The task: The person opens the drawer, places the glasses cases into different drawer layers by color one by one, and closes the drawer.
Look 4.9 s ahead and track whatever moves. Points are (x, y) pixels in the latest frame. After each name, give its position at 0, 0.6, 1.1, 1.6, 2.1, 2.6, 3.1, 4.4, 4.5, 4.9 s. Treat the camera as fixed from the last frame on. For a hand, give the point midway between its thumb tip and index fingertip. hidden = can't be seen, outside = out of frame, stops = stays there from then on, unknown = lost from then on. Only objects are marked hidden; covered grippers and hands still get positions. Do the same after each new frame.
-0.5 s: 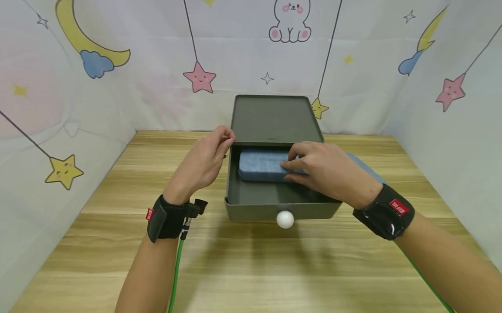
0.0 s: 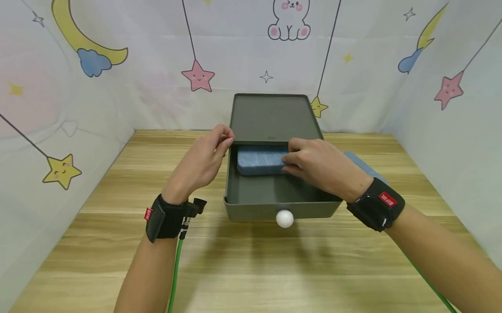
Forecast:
right hand: (280, 170) (279, 165) (282, 161) (282, 161) (289, 159) (334, 155) (357, 165) (347, 171) stops

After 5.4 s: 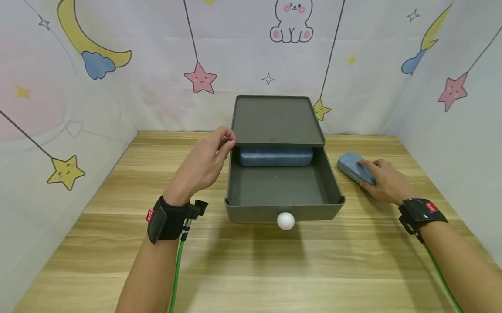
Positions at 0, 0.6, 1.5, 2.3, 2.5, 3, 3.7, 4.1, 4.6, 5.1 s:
blue glasses case: (362, 173) (365, 172) (365, 169) (376, 168) (379, 167) (386, 169) (371, 164) (351, 162) (318, 163) (294, 163)
right hand: (353, 172) (358, 172) (358, 171) (369, 172) (372, 171) (379, 172) (363, 171) (343, 172) (314, 170) (290, 173)

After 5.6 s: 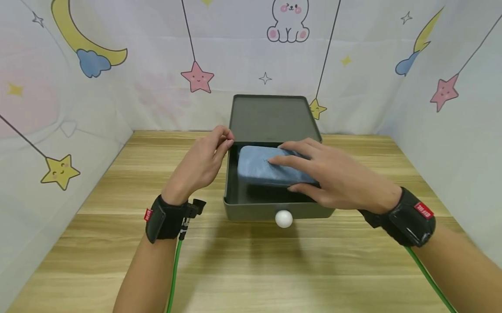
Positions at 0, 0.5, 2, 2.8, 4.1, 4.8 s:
blue glasses case: (279, 167) (276, 171) (277, 179) stops
right hand: (276, 177) (272, 180) (273, 185) (285, 188) (278, 224) (273, 214)

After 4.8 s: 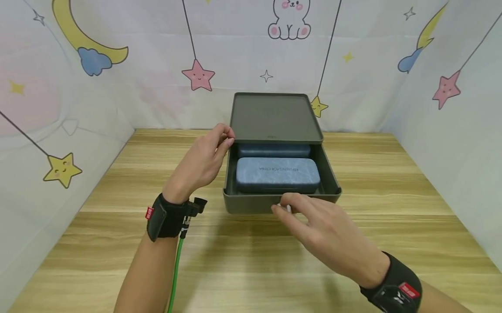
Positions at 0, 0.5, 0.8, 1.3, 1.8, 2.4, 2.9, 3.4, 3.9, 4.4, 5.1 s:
dark gray drawer with white knob: (281, 196) (280, 189) (279, 185) (279, 180) (278, 174) (277, 169) (276, 164) (276, 160) (275, 156) (275, 154) (276, 152)
right hand: (275, 212) (275, 207) (274, 202) (273, 197) (272, 189) (270, 182) (269, 176) (269, 171) (268, 167) (267, 164) (267, 161)

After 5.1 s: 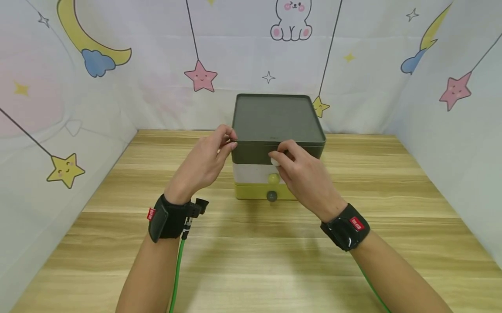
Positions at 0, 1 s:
right hand: (269, 162) (297, 145)

